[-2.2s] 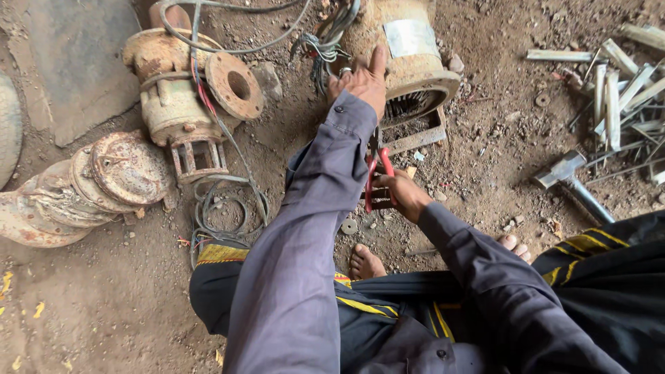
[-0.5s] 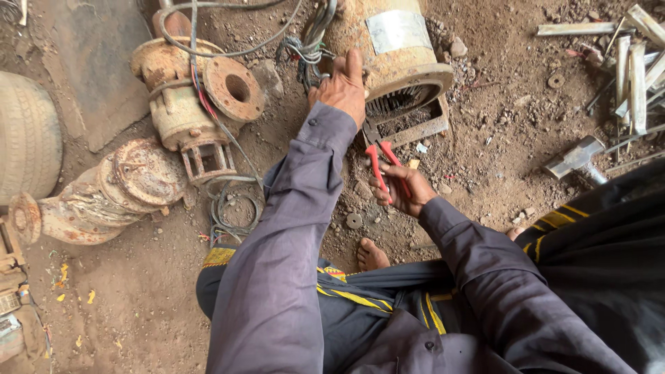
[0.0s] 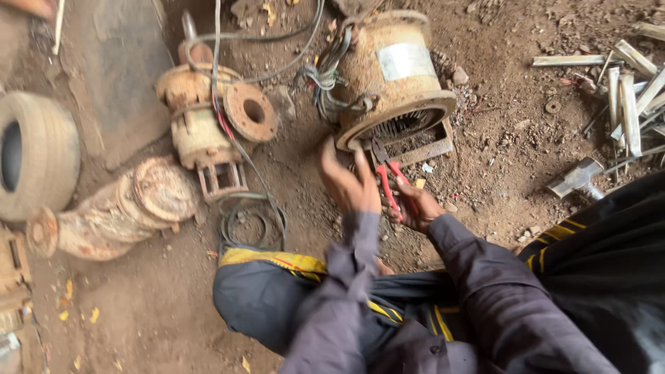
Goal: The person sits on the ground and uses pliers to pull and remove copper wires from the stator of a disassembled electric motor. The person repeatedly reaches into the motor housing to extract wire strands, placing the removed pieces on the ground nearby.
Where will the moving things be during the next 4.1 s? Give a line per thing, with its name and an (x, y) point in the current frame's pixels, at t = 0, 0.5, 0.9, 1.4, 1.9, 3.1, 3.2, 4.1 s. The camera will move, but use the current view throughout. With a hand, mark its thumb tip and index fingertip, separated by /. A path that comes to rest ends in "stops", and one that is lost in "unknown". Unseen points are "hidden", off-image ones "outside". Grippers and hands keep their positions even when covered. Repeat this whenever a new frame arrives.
left hand: (356, 149)/(326, 136) (405, 150)/(407, 162) (408, 160)/(403, 177) (406, 153)/(410, 165) (398, 154)/(406, 174) (410, 149)/(402, 158) (409, 154)/(399, 155) (393, 154)/(397, 173)
right hand: (399, 179)/(382, 179) (390, 219)/(399, 191) (390, 203)/(398, 203) (388, 192)/(404, 196) (384, 197)/(409, 199) (376, 186)/(392, 174) (379, 190)/(398, 196) (375, 194)/(384, 182)

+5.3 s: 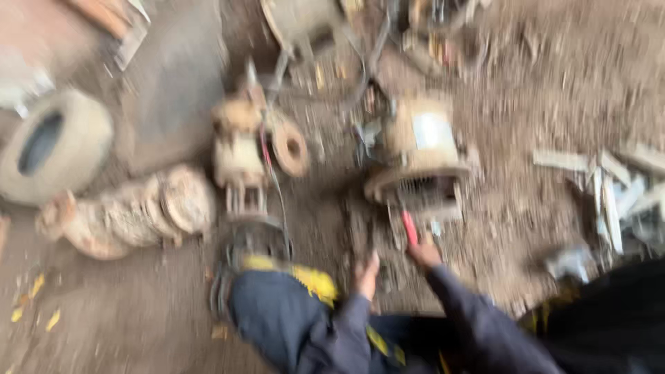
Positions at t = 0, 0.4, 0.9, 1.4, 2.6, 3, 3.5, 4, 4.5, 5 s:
red-handled pliers: (409, 226) (408, 216) (407, 224) (422, 220) (412, 225) (426, 276) (420, 279) (410, 280) (412, 259) (413, 236)
left hand: (376, 243)/(374, 243) (425, 211)/(435, 220) (422, 219)/(430, 215) (404, 218)/(404, 218) (416, 171)/(427, 146) (397, 171)/(407, 144) (384, 236)/(386, 229) (374, 211)/(373, 209) (361, 221)/(362, 213) (405, 232)/(416, 237)
right hand: (405, 236)/(420, 232) (402, 225)/(415, 229) (406, 228)/(410, 238) (416, 235)/(422, 238) (411, 238)/(423, 238) (426, 297)/(428, 285) (424, 313)/(411, 299) (417, 319)/(403, 300) (408, 285)/(409, 263) (407, 256)/(413, 251)

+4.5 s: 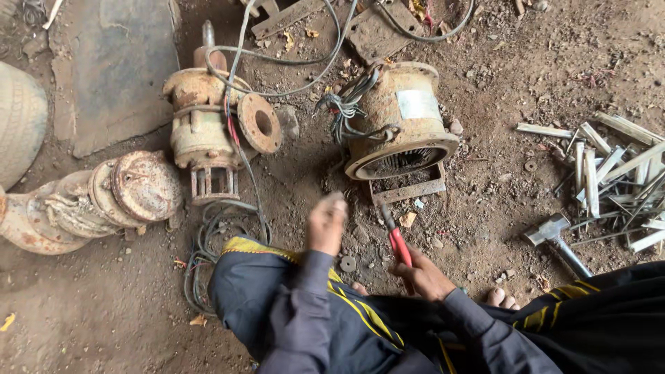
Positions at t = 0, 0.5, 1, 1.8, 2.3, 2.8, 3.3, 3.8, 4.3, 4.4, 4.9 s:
red-handled pliers: (397, 242) (397, 217) (386, 205) (391, 206) (388, 204) (387, 199) (406, 179) (406, 178) (403, 181) (392, 204) (390, 198)
left hand: (343, 207)/(343, 197) (389, 214)/(401, 218) (374, 187)/(399, 189) (388, 194)/(404, 193) (365, 189)/(352, 188) (390, 138)/(386, 114) (391, 137)/(383, 119) (391, 139)/(380, 124) (400, 139)/(374, 122) (406, 141)/(382, 120) (398, 139)/(387, 116)
right hand: (395, 269)/(394, 246) (391, 239)/(397, 233) (381, 222)/(402, 207) (388, 225)/(403, 202) (390, 229)/(401, 215) (390, 215)/(398, 213) (413, 198)/(416, 200) (413, 194)/(403, 181) (402, 208)/(411, 196) (396, 210)/(406, 198) (396, 225)/(404, 216)

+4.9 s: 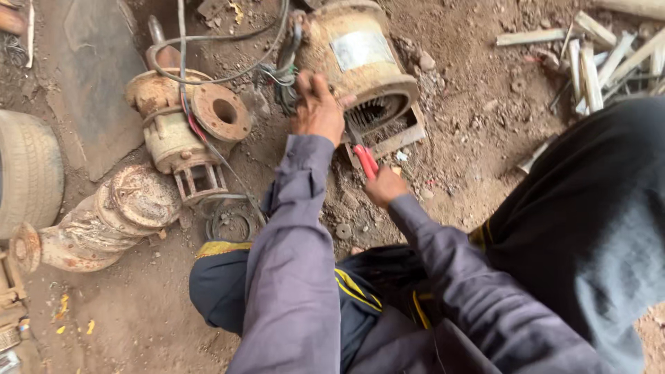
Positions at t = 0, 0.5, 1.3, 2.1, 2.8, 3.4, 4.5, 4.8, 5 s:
red-handled pliers: (365, 158) (380, 126) (391, 143) (373, 162) (363, 170) (355, 164) (377, 202) (371, 172) (364, 171)
left hand: (343, 97)/(321, 75) (351, 96)/(324, 77) (349, 97)/(326, 80) (263, 194)/(260, 178) (268, 197)/(269, 187) (270, 195)/(272, 186) (303, 113)/(294, 95) (358, 61)/(342, 33) (355, 73)/(346, 55)
right hand: (375, 186)/(385, 173) (385, 153)/(385, 158) (387, 158)/(389, 149) (363, 183)/(375, 148) (350, 189)/(367, 160) (337, 177)/(359, 156) (367, 212)/(371, 201) (362, 180)/(370, 162) (355, 179)/(363, 159)

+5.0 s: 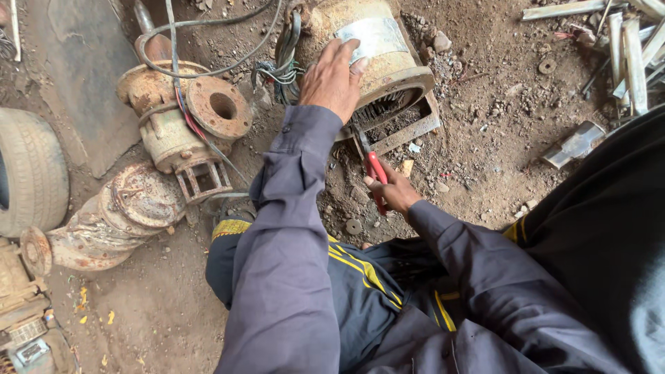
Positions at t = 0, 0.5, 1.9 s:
red-handled pliers: (374, 166) (370, 162) (439, 191)
left hand: (364, 64)/(352, 43) (361, 58)/(349, 40) (369, 68)/(364, 51)
right hand: (366, 179)/(374, 155) (362, 179)/(373, 153) (420, 274)/(436, 262)

